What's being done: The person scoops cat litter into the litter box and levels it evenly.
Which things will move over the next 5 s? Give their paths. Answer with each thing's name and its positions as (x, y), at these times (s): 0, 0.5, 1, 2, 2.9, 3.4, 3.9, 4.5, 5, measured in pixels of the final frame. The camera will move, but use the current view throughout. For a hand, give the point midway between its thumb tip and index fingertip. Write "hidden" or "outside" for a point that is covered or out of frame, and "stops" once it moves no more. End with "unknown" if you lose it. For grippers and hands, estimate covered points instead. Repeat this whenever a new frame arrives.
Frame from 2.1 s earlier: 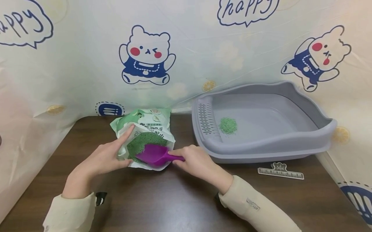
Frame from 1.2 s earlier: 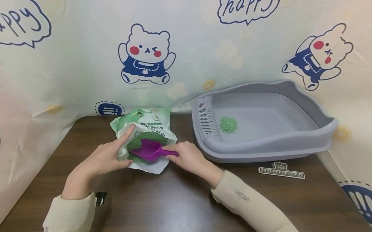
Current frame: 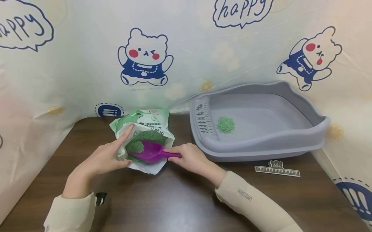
purple plastic scoop: (153, 152) (155, 151) (157, 150) (166, 147) (181, 143) (195, 133) (216, 125) (232, 115) (243, 111)
right hand: (160, 155) (163, 157) (169, 158) (183, 158) (199, 156) (214, 148) (235, 142) (249, 131) (258, 124)

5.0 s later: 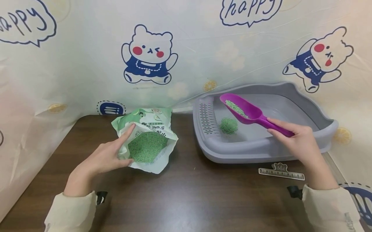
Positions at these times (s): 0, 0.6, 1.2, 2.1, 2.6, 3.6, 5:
purple plastic scoop: (249, 112) (255, 110) (255, 118) (261, 122) (263, 118) (266, 119) (267, 117)
right hand: (264, 126) (270, 119) (270, 122) (272, 124) (271, 119) (273, 118) (281, 122)

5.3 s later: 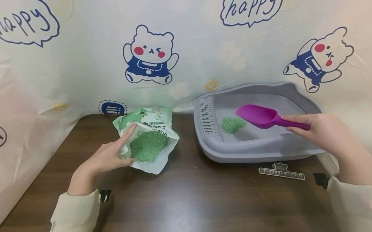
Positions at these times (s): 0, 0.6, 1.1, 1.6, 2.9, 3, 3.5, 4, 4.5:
purple plastic scoop: (265, 117) (244, 119) (220, 128) (200, 137) (172, 158) (171, 158) (169, 159) (167, 156) (162, 153)
right hand: (281, 125) (259, 129) (235, 137) (219, 148) (183, 163) (182, 163) (177, 162) (173, 160) (167, 156)

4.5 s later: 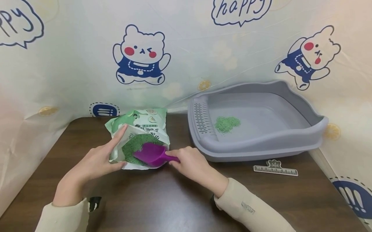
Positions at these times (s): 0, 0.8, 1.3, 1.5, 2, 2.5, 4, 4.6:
purple plastic scoop: (156, 155) (148, 149) (145, 146) (144, 146) (148, 148) (151, 151) (163, 153) (174, 151)
right hand: (161, 158) (153, 152) (149, 149) (148, 150) (154, 153) (160, 158) (180, 164) (192, 163)

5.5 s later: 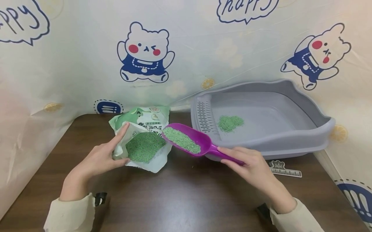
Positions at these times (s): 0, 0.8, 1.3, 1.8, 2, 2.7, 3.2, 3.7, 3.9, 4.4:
purple plastic scoop: (195, 142) (222, 129) (235, 122) (246, 117) (249, 115) (260, 111) (261, 110) (259, 113) (258, 115) (259, 121)
right hand: (214, 157) (240, 147) (251, 139) (262, 135) (265, 133) (274, 124) (274, 119) (272, 120) (271, 121) (269, 123)

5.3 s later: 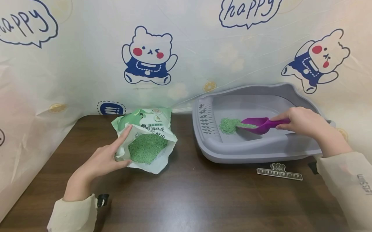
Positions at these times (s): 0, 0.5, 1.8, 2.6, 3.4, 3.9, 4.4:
purple plastic scoop: (261, 125) (262, 124) (263, 123) (265, 121) (251, 123) (237, 126) (223, 134)
right hand: (269, 126) (270, 125) (273, 123) (278, 125) (267, 131) (254, 137) (238, 145)

